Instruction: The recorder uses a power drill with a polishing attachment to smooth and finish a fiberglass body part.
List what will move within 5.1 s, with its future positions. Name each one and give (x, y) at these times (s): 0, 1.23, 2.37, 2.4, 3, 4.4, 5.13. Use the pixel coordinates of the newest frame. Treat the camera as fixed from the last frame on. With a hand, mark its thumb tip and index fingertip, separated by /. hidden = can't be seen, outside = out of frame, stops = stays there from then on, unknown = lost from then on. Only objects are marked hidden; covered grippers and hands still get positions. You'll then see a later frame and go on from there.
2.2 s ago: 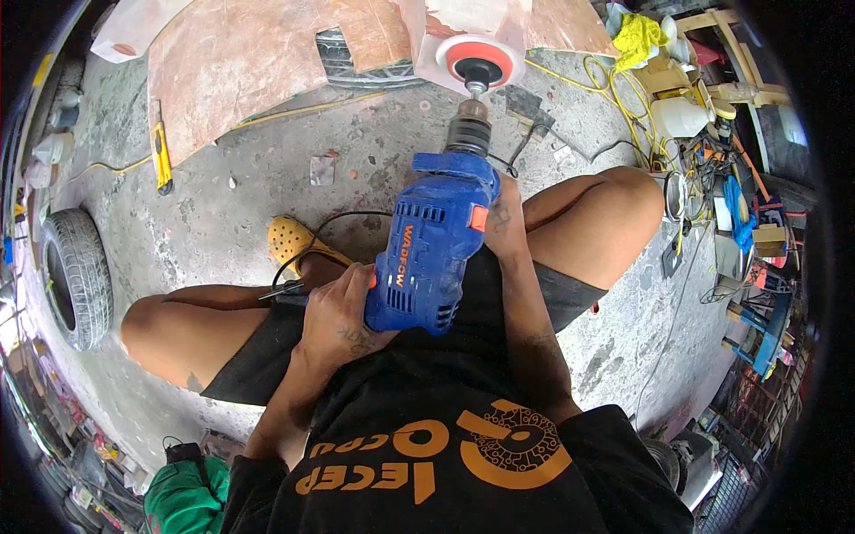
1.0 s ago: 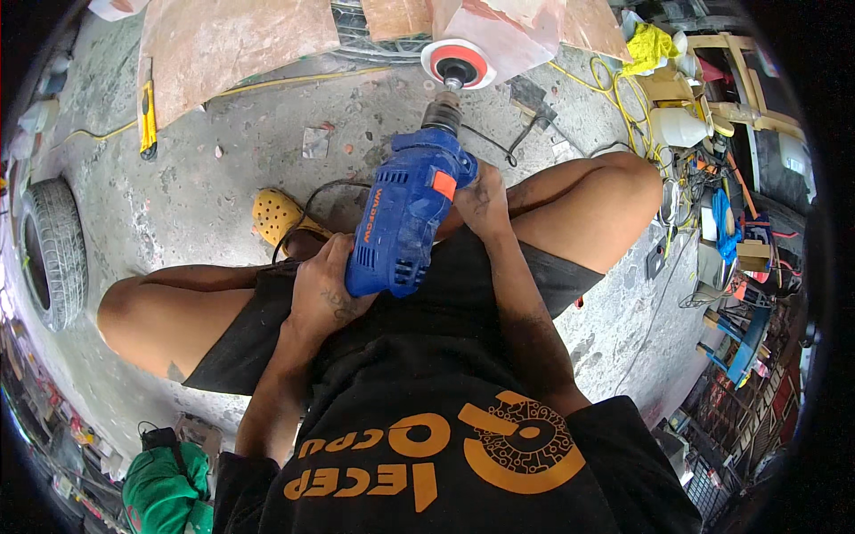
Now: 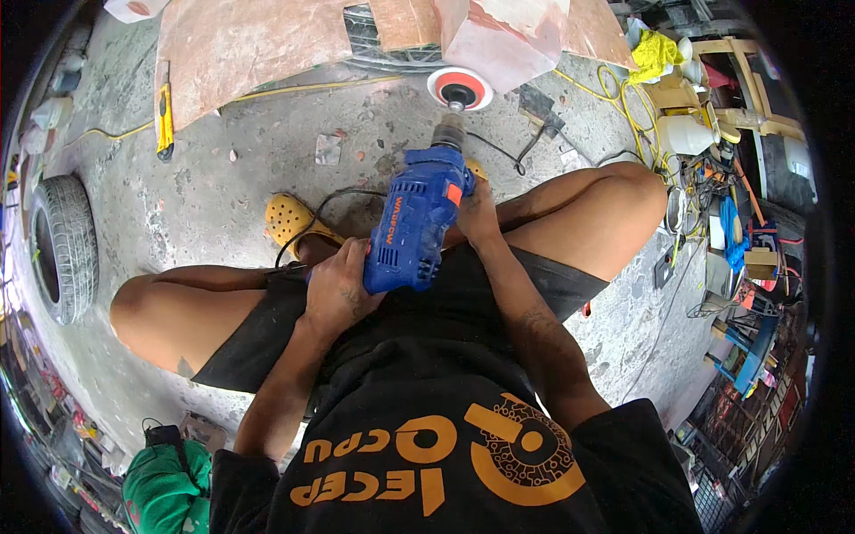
blue power drill with sanding disc: (425, 203) (439, 192) (419, 176) stops
left hand: (386, 280)/(371, 245) (385, 278)/(374, 232) (378, 277)/(358, 227) stops
right hand: (446, 189)/(448, 174) (464, 177)/(469, 159) (464, 167)/(466, 154) (466, 169)/(468, 156) (464, 162)/(467, 150) (469, 164)/(468, 157) (465, 169)/(467, 159)

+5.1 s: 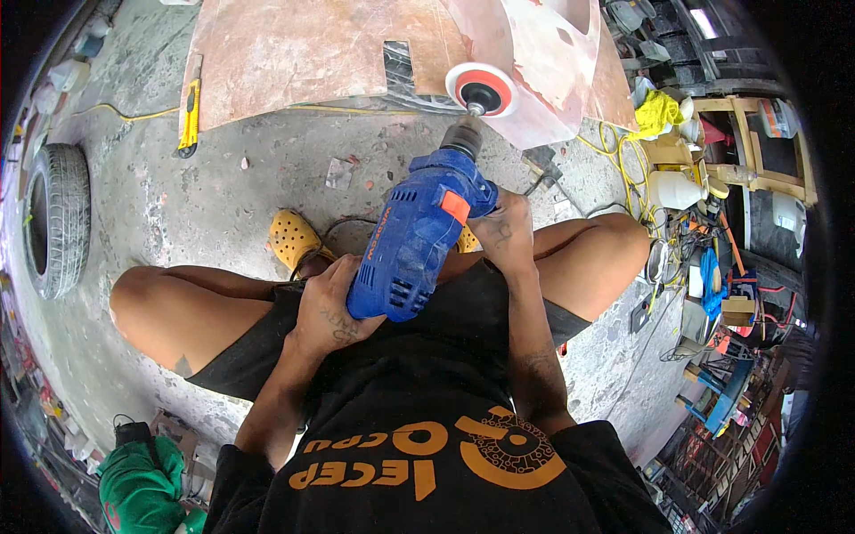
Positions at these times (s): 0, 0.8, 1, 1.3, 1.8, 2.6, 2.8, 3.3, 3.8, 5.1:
right hand: (468, 215)/(471, 206) (471, 202)/(467, 190) (465, 199)/(461, 185) (467, 205)/(465, 191) (469, 204)/(469, 192) (479, 209)/(479, 196) (474, 207)/(475, 195) (472, 208)/(471, 195) (474, 206)/(475, 197) (479, 210)/(480, 197)

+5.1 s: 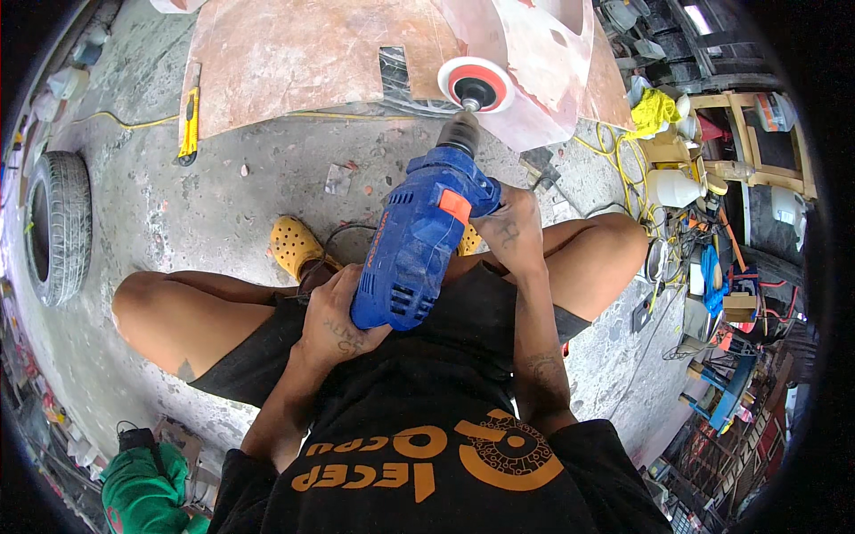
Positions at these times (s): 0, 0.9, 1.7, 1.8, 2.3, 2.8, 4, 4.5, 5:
blue power drill with sanding disc: (425, 216) (426, 219) (427, 219) (428, 220) (427, 219) (421, 222) (424, 219) (439, 228) (454, 238)
left hand: (391, 317)/(373, 267) (392, 318)/(374, 265) (390, 320)/(374, 266) (391, 320)/(375, 267) (391, 319)/(376, 267) (389, 317)/(372, 270) (392, 318)/(375, 266) (401, 326)/(386, 271) (402, 340)/(390, 282)
right hand: (475, 213)/(477, 200) (476, 217)/(478, 202) (474, 217)/(478, 206) (474, 218)/(479, 208) (476, 219)/(479, 209) (470, 221)/(473, 212) (473, 217)/(476, 205) (481, 222)/(486, 214) (479, 228)/(491, 220)

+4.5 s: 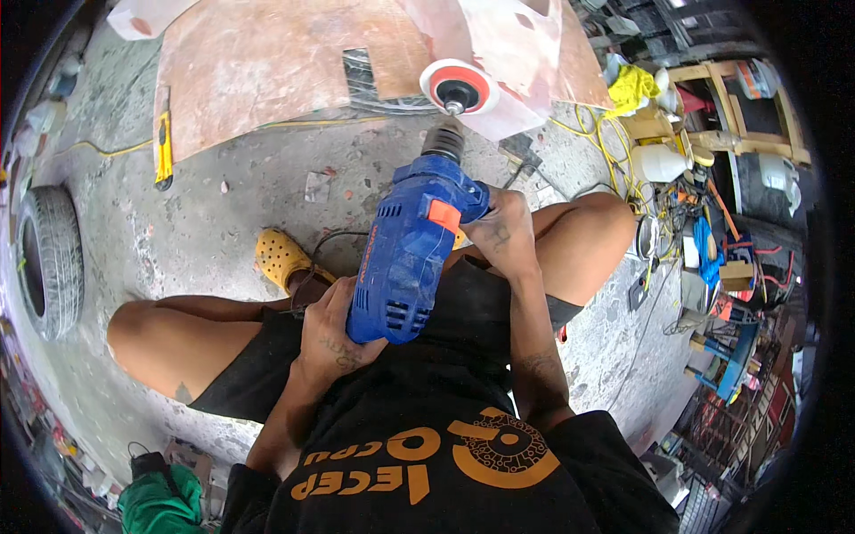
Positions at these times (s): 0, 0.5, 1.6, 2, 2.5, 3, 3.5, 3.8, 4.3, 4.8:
blue power drill with sanding disc: (417, 227) (432, 236) outside outside outside (626, 25) outside outside outside (239, 30)
right hand: (459, 217)/(464, 208) (458, 223)/(470, 214) (483, 4)/(441, 10) (500, 11)/(466, 35) (539, 39)/(499, 45) (581, 67)/(570, 90) (591, 70)/(556, 55) (551, 32)/(507, 22) outside (283, 122)/(324, 132)

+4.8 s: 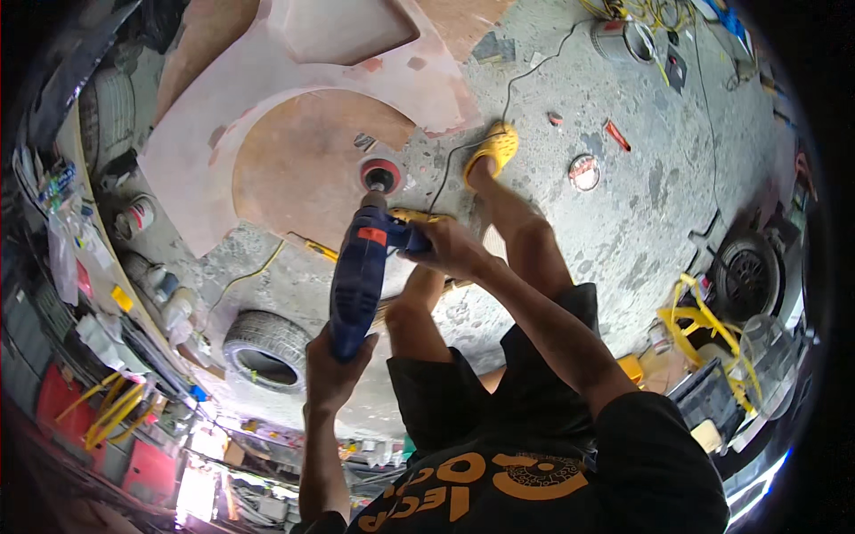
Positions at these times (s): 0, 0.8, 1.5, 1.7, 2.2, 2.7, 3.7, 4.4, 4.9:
blue power drill with sanding disc: (365, 256) (364, 189) (339, 165) (345, 157) (353, 156) (365, 159) (367, 160) (380, 165) (362, 160)
left hand: (373, 339)/(357, 329) (342, 273)/(326, 268) (301, 239)/(291, 230) (304, 234)/(293, 226) (309, 235)/(299, 224) (322, 236)/(312, 225) (326, 233)/(317, 222) (343, 242)/(329, 231) (323, 241)/(312, 233)
right hand: (404, 257)/(411, 236) (397, 204)/(407, 193) (376, 188)/(388, 182) (379, 185)/(393, 180) (386, 186)/(400, 182) (396, 190)/(408, 186) (393, 191)/(405, 186) (401, 197)/(413, 189) (390, 191)/(400, 181)

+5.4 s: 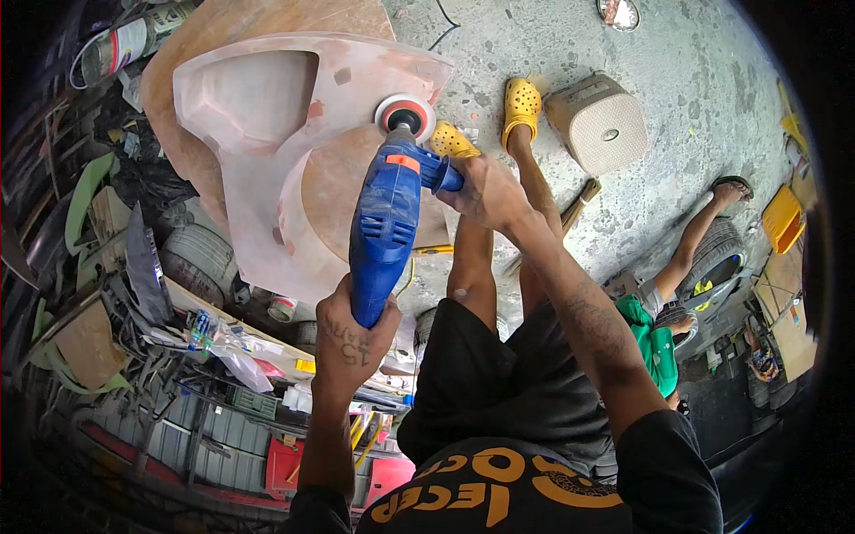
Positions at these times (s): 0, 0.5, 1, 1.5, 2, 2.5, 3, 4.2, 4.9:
blue power drill with sanding disc: (390, 195) (397, 184) (406, 177) (390, 194) (402, 186) (407, 172) (389, 194) (376, 208) (402, 201)
left hand: (389, 299)/(376, 293) (400, 292)/(385, 282) (409, 288)/(392, 279) (397, 302)/(382, 293) (404, 296)/(387, 291) (411, 283)/(396, 282) (399, 302)/(382, 296) (389, 309)/(374, 301) (408, 310)/(389, 300)
right hand: (441, 195)/(450, 177) (452, 185)/(462, 166) (458, 178)/(467, 160) (442, 194)/(449, 175) (455, 187)/(463, 169) (458, 175)/(463, 156) (439, 195)/(446, 175) (426, 198)/(433, 178) (444, 199)/(448, 176)

